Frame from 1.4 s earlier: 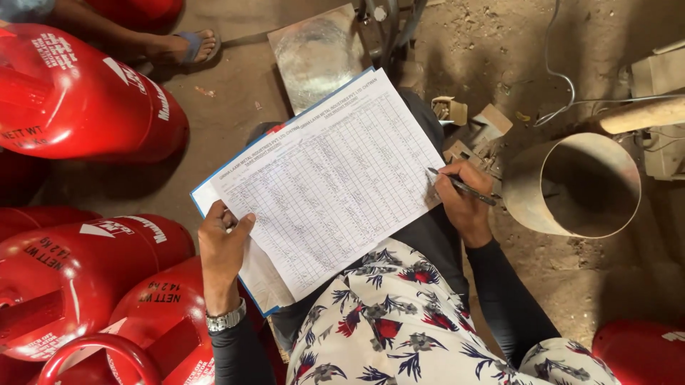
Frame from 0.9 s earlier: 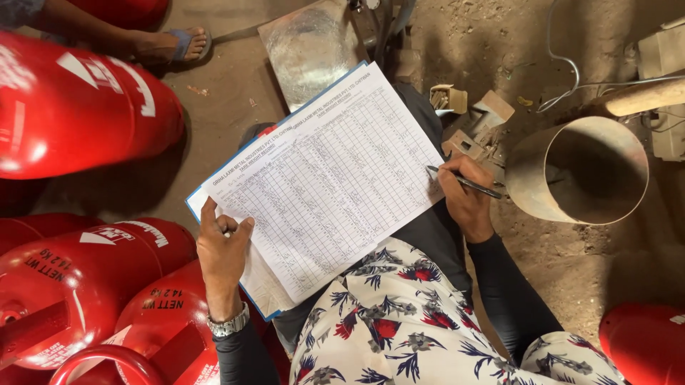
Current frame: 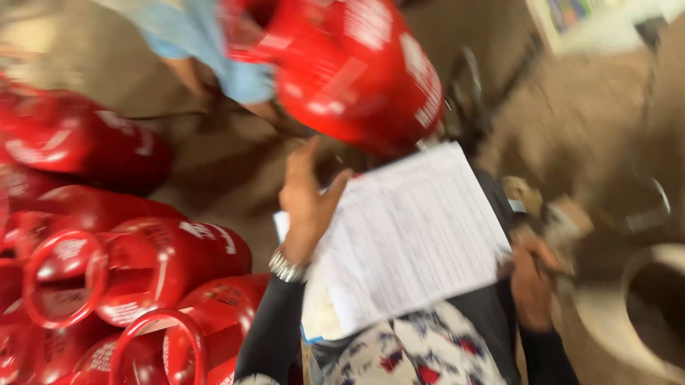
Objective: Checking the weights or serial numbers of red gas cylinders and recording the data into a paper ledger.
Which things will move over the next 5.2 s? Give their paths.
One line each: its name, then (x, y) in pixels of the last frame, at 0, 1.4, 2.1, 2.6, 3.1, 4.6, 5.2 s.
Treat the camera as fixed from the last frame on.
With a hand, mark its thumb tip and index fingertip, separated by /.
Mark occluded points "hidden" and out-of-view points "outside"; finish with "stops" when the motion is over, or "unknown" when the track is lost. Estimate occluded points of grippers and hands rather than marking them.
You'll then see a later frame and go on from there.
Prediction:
paper ledger with blue cover: (396, 241) (390, 255) (395, 255) (408, 239) (396, 236) (390, 244) (377, 224)
black pen: (538, 264) (512, 280) (416, 237) (379, 219) (379, 220) (389, 276) (540, 263)
small white chalk piece: hidden hidden (436, 263) (480, 124) (455, 71) hidden hidden
left hand: (345, 172)/(314, 135) (403, 167)/(413, 176) (423, 229)/(445, 226) (390, 214)/(395, 215) (392, 213)/(395, 215) (322, 258)/(313, 242) (376, 243)/(369, 213)
right hand: (519, 249)/(514, 256) (497, 264)/(500, 258) (439, 269)/(450, 262) (481, 129)/(480, 120) (455, 68)/(459, 69) (378, 309)/(379, 269) (509, 253)/(519, 242)

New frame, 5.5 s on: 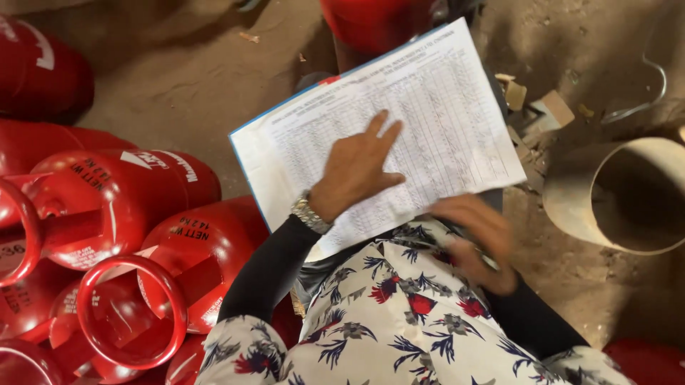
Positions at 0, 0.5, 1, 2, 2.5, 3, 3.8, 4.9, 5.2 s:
paper ledger with blue cover: (380, 139) (378, 144) (375, 144) (378, 174) (351, 165) (377, 169) stops
black pen: (476, 251) (444, 228) (446, 229) hidden hidden hidden (375, 176) (375, 180) (378, 186)
small white chalk piece: hidden hidden hidden hidden hidden hidden (400, 160) (414, 173) (416, 176)
left hand: (403, 183)/(400, 124) (393, 188)/(382, 123) (395, 188)/(382, 124) (347, 146)/(312, 101) (324, 150)/(288, 118) (370, 145)/(387, 150) (376, 143)/(398, 130) (406, 172)/(410, 174) (410, 177)/(414, 182)
right hand: (458, 228)/(444, 206) (421, 220)/(428, 221) (423, 220)/(428, 219) (423, 215)/(419, 210) unknown

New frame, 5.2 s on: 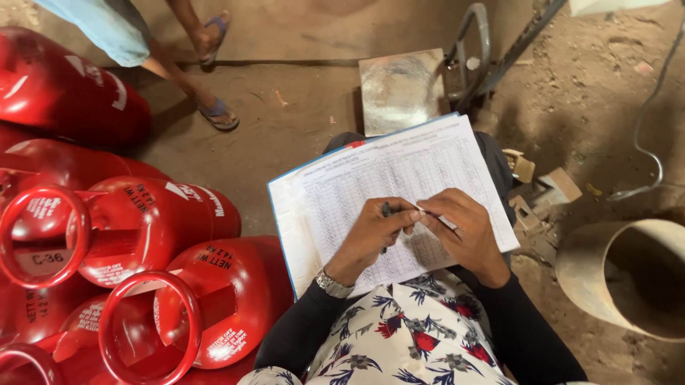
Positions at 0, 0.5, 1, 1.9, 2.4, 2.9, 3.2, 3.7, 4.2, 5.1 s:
paper ledger with blue cover: (392, 205) (392, 205) (392, 205) (392, 205) (394, 225) (410, 224) (407, 223) (395, 213) (384, 202) (389, 205)
black pen: (385, 219) (392, 224) (400, 223) (387, 189) hidden hidden hidden hidden (370, 173) (379, 175)
small white chalk piece: (421, 212) (425, 208) (465, 208) (461, 190) (453, 190) (446, 190) (445, 188) (450, 184) (466, 166) (454, 18)
red gas cylinder: (139, 227) (139, 227) (139, 227) (139, 227) (139, 227) (421, 39) (423, 36) (406, 31) stops
left hand: (416, 212)/(419, 218) (420, 208)/(424, 217) (421, 200)/(431, 205) (407, 185)/(417, 187) (315, 56)/(316, 38) outside outside (380, 103)/(393, 120) (386, 165)/(393, 171) (398, 171)/(400, 175)
right hand: (418, 218)/(420, 207) (421, 211)/(428, 205) (494, 215)/(482, 209) (450, 184)/(452, 178) (443, 192)/(440, 179) (443, 194)/(442, 182) (441, 193)/(439, 181) (448, 186)/(441, 179) (468, 169)/(462, 158) (454, 23)/(457, 23)

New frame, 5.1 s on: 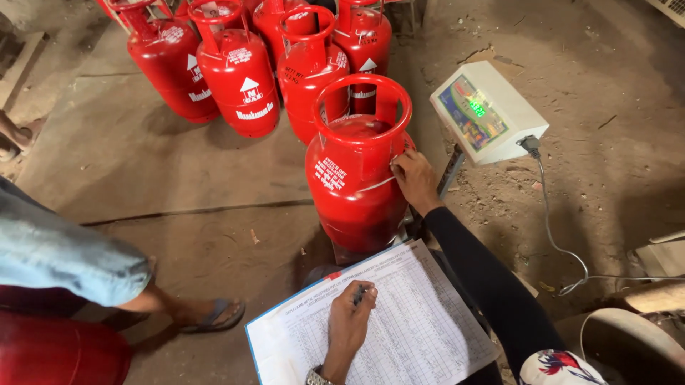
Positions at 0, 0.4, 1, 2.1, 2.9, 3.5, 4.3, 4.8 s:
paper ledger with blue cover: (372, 326) (368, 333) (353, 322) (363, 312) (359, 313) (371, 315) (356, 325) (354, 324)
black pen: (358, 296) (357, 289) (370, 324) (409, 377) (464, 341) (402, 381) (417, 275) (420, 274)
small white chalk piece: (394, 164) (398, 180) (373, 321) hidden hidden hidden hidden hidden
left hand: (375, 290)/(376, 293) (369, 282)/(372, 285) (360, 301)/(388, 301) (310, 322)/(297, 300) (335, 323)/(315, 297) (344, 303)/(340, 286) (287, 328)/(280, 336) (288, 328)/(281, 332)
right hand: (395, 167)/(396, 167) (398, 182)/(402, 180) (375, 338)/(374, 328) (400, 383)/(384, 347) (435, 354)/(467, 313) outside/(378, 368) (406, 269)/(409, 275) (410, 266)/(411, 272)

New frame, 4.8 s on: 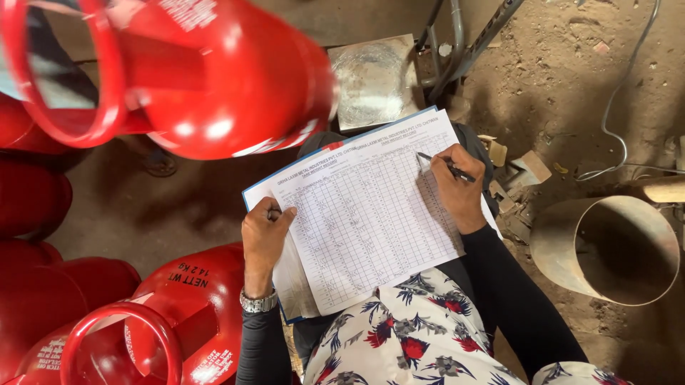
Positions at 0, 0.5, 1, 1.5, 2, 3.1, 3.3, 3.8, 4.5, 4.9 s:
paper ledger with blue cover: (364, 212) (373, 215) (377, 215) (377, 214) (386, 221) (368, 223) (382, 209) (387, 212) (372, 222) (370, 205)
black pen: (446, 167) (451, 165) (455, 171) (451, 172) (449, 169) (371, 210) (359, 179) (374, 173) (353, 170) (384, 212)
small white chalk piece: hidden hidden hidden hidden hidden (389, 185) (400, 138) (430, 7) (418, 112) hidden
red gas cylinder: (214, 75) (214, 75) (384, 36) (385, 39) (379, 36) (372, 30) stops
left hand: (294, 209)/(287, 213) (302, 164)/(267, 138) outside outside outside (370, 175)/(389, 165) (372, 169)/(387, 154) (388, 168)/(395, 172) (365, 162)/(381, 161) (344, 188)/(374, 192)
right hand: (436, 157)/(437, 164) (440, 157)/(441, 165) (442, 166)/(443, 172) (438, 166)/(439, 173) (436, 162)/(437, 170) (382, 212)/(389, 202) (404, 194)/(409, 194) (432, 13)/(434, 10) (416, 117)/(419, 111) (381, 220)/(383, 210)

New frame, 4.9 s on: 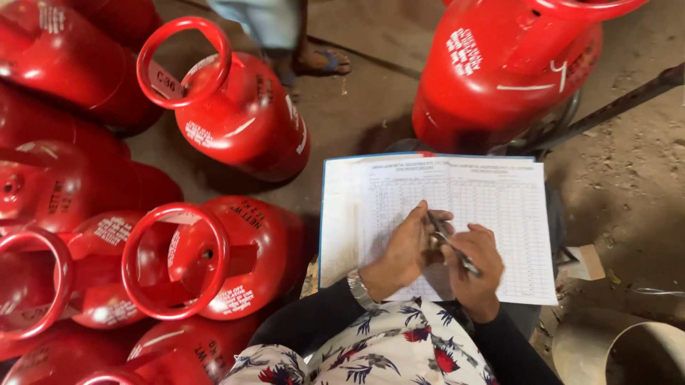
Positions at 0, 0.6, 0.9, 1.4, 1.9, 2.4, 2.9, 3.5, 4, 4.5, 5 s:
paper ledger with blue cover: (439, 230) (438, 221) (438, 221) (436, 222) (436, 215) (436, 218) (437, 218) (445, 240) (445, 240) (450, 240) (460, 246)
black pen: (449, 242) (431, 247) (537, 279) (552, 226) (559, 233) (563, 237) (567, 235) (466, 225) (429, 175) hidden hidden
red gas cylinder: (241, 112) (241, 112) (241, 112) (241, 112) (241, 112) (241, 112) (241, 112) (241, 112) (241, 112) (501, 76) (508, 86)
left hand: (417, 204)/(445, 220) (359, 203)/(351, 185) (364, 202)/(357, 181) (470, 225)/(478, 188) (470, 221)/(473, 187) (471, 224)/(472, 190) (471, 224)/(471, 192) (478, 206)/(488, 205) (450, 166)/(461, 178) outside (579, 21)/(564, 21)
right hand: (443, 247)/(451, 239) (407, 269)/(422, 238) (507, 253)/(533, 245) (550, 221)/(544, 205) (547, 217)/(544, 219) (550, 217)/(547, 222) (555, 218)/(551, 222) (474, 236)/(485, 213) (507, 219)/(509, 213) (492, 217)/(493, 213) (491, 219)/(492, 213)

